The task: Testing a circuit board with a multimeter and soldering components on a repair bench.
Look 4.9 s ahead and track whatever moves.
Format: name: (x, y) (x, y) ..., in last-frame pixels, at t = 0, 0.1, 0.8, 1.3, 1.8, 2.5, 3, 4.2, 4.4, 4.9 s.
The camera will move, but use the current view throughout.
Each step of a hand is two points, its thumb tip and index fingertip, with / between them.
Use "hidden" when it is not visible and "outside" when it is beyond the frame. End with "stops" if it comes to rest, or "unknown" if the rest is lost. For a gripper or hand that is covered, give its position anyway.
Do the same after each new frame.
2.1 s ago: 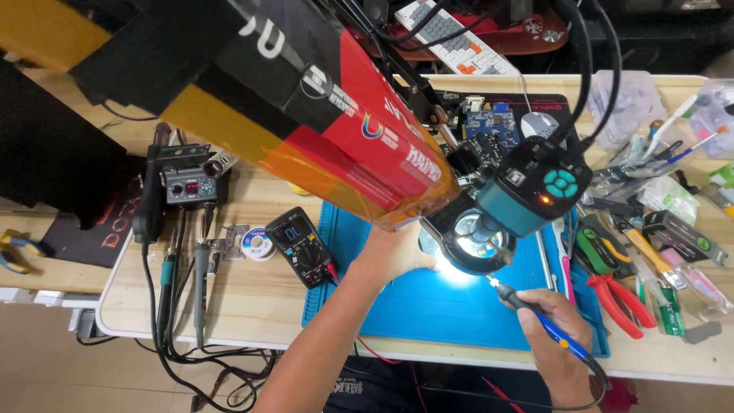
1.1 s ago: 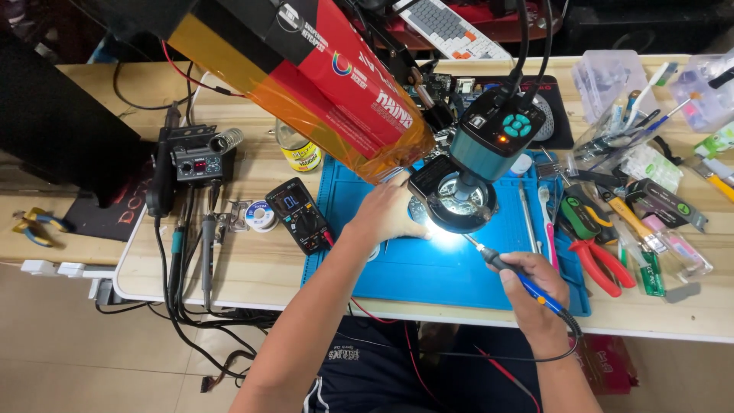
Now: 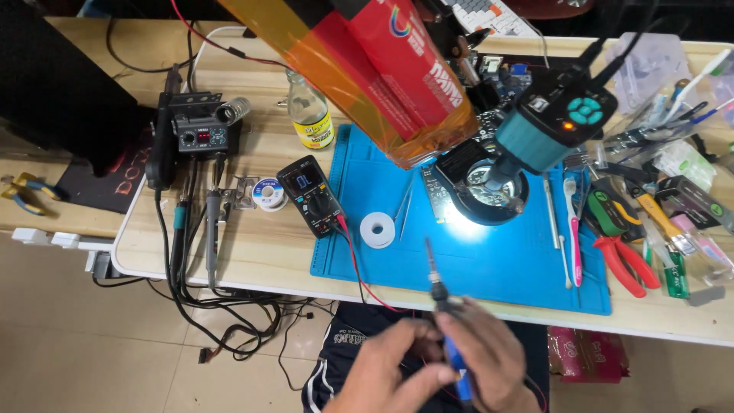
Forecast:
blue-handled soldering iron: (446, 321) (413, 327) (257, 265) (197, 176) (197, 145) (206, 139) (213, 134) stops
red multimeter probe: (500, 351) (500, 351) (500, 351) (500, 351) hidden hidden hidden outside outside (504, 412)
black multimeter probe: hidden hidden hidden hidden hidden hidden hidden (545, 388) (517, 390) (481, 313)
left hand: (449, 363)/(435, 337) (432, 380)/(416, 340) (259, 314)/(257, 285) (177, 199)/(178, 181) (177, 162)/(176, 149) (209, 166)/(171, 136) (405, 368)/(421, 333) outside outside/(515, 378) (491, 337)/(497, 306)
right hand: (451, 356)/(445, 319) (426, 373)/(414, 321) (438, 374)/(429, 356) (493, 350)/(495, 333) (489, 343)/(486, 329) (421, 314)/(423, 306) (438, 348)/(433, 342) outside/(571, 401) outside (485, 387)/(511, 353)

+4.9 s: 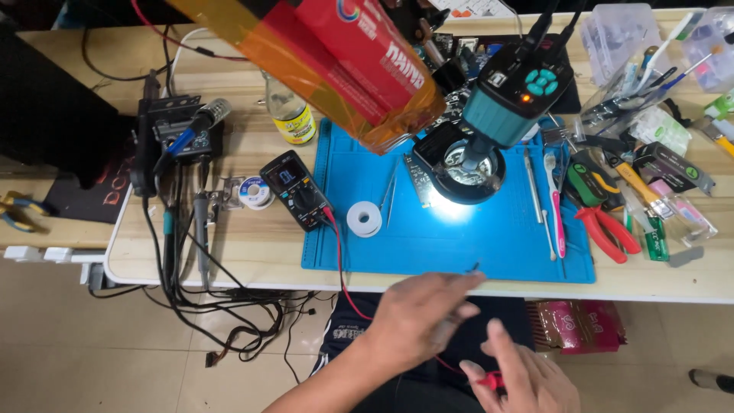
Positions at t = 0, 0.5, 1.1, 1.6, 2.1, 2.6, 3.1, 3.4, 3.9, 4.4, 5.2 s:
red multimeter probe: (491, 380) (571, 339) (559, 273) (505, 192) hidden hidden hidden hidden hidden (503, 198) (482, 191)
black multimeter probe: (461, 287) (429, 238) (434, 224) (427, 215) (424, 215) (421, 217) (423, 218) (421, 219) (425, 220) stops
left hand: (472, 309)/(475, 278) (446, 236)/(450, 219) (448, 214)/(444, 208) (444, 202)/(439, 197) (440, 205)/(435, 200) (438, 209)/(432, 203) stops
right hand: (473, 359)/(495, 324) (595, 337)/(567, 331) (562, 266)/(565, 231) (514, 175)/(507, 155) (510, 178)/(502, 167) (507, 197)/(498, 182) (509, 196)/(496, 175) (509, 182)/(491, 163) (506, 183)/(493, 161) (493, 188)/(481, 174) (488, 180)/(481, 195)

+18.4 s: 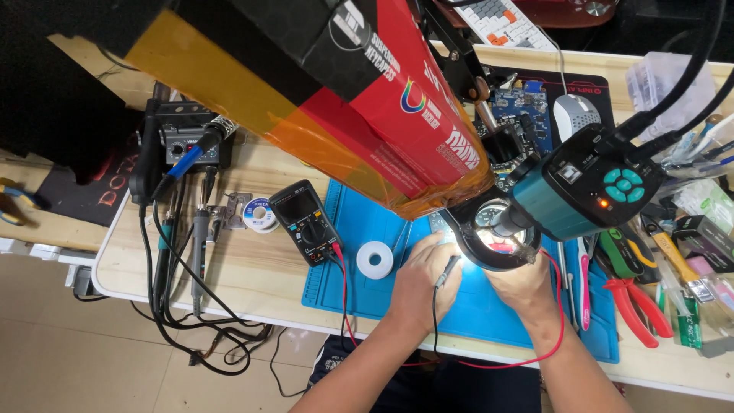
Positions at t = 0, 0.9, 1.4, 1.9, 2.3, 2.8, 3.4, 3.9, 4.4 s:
red multimeter probe: (502, 245) (503, 246) (502, 245) (516, 267) (483, 338) (348, 217) (343, 211) (394, 287) (378, 294)
black multimeter probe: (446, 271) (446, 271) (446, 270) (448, 270) (409, 325) (274, 262) (283, 257) (276, 265) (263, 283)
black digital multimeter: (306, 223) (306, 223) (306, 223) (306, 223) (306, 223) (302, 219) (306, 216) (297, 220) (292, 229)
left hand: (459, 265)/(457, 254) (458, 264)/(457, 255) (457, 263)/(456, 253) (459, 264)/(457, 253) (429, 298)/(429, 282) (304, 259)/(271, 235) (304, 257)/(284, 231) (296, 259)/(274, 230) (280, 278)/(261, 242)
right hand: (515, 233)/(504, 249) (516, 232)/(506, 247) (514, 233)/(504, 248) (505, 233)/(505, 254) (464, 335)/(460, 318) (325, 235)/(331, 214) (320, 213)/(330, 196) (376, 296)/(365, 260) (361, 299)/(348, 269)

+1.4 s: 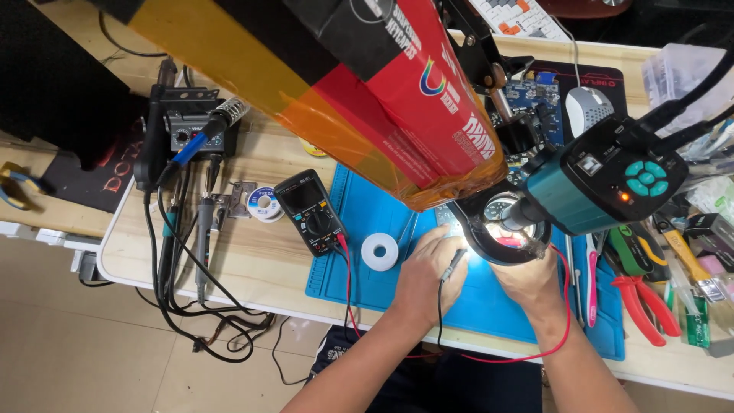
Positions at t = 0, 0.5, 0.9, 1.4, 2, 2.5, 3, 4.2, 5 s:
red multimeter probe: (510, 241) (524, 263) (489, 334) (354, 209) (348, 202) (400, 280) (384, 288) (361, 213) (392, 278)
black multimeter probe: (452, 265) (454, 265) (414, 319) (278, 252) (288, 249) (281, 256) (267, 274) (275, 249) (275, 273)
black digital multimeter: (311, 212) (311, 212) (311, 212) (307, 210) (311, 207) (302, 211) (297, 220) (299, 214) (293, 216)
left hand: (463, 258)/(463, 247) (466, 258)/(463, 247) (435, 293)/(436, 277) (308, 250)/(276, 226) (309, 248)/(289, 222) (301, 251)/(279, 220) (285, 269)/(265, 233) (302, 243)/(278, 225) (303, 280)/(299, 251)
right hand: (523, 229)/(512, 244) (514, 228)/(513, 249) (469, 331)/(466, 314) (331, 227)/(337, 206) (325, 205)/(335, 187) (382, 289)/(371, 253) (367, 293)/(354, 261) (336, 219)/(336, 201) (377, 279)/(368, 251)

